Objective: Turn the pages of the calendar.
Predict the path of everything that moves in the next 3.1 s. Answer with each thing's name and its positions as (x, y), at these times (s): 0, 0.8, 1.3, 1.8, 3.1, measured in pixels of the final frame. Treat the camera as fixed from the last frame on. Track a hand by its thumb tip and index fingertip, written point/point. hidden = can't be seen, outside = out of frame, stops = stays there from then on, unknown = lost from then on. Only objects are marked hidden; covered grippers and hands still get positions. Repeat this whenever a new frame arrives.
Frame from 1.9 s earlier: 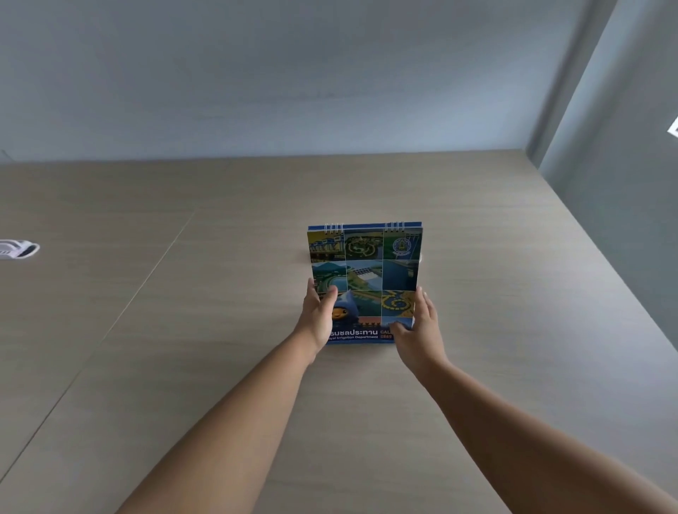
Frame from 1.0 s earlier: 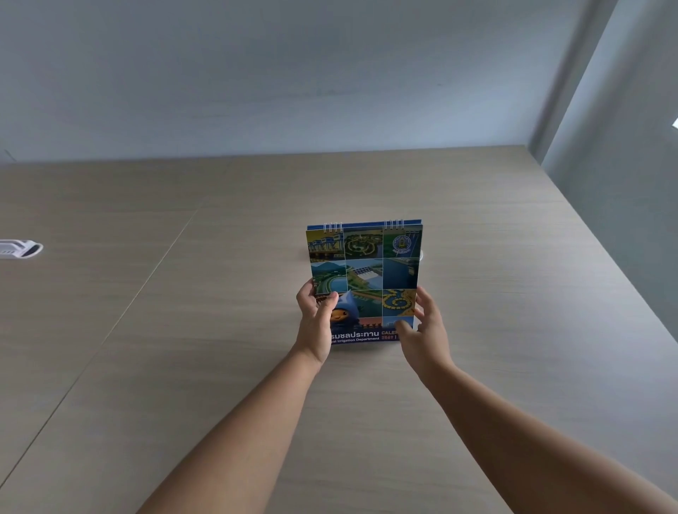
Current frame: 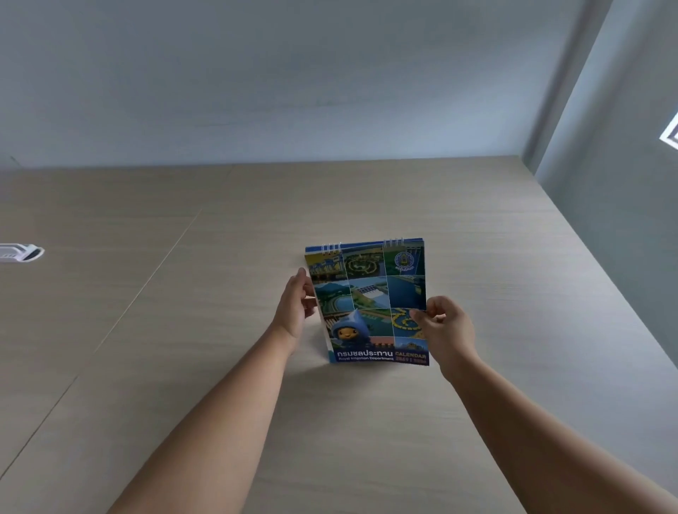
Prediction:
spiral-bound desk calendar: (370, 302) (356, 298) (352, 294) (352, 305) (352, 294)
left hand: (305, 270)/(323, 286) (300, 252)/(336, 258) (294, 247)/(333, 254) (290, 243)/(330, 251) (291, 244)/(310, 253)
right hand: (412, 310)/(426, 320) (437, 152)/(418, 144) (385, 258)/(400, 233) (390, 292)/(397, 278) (404, 231)/(398, 250)

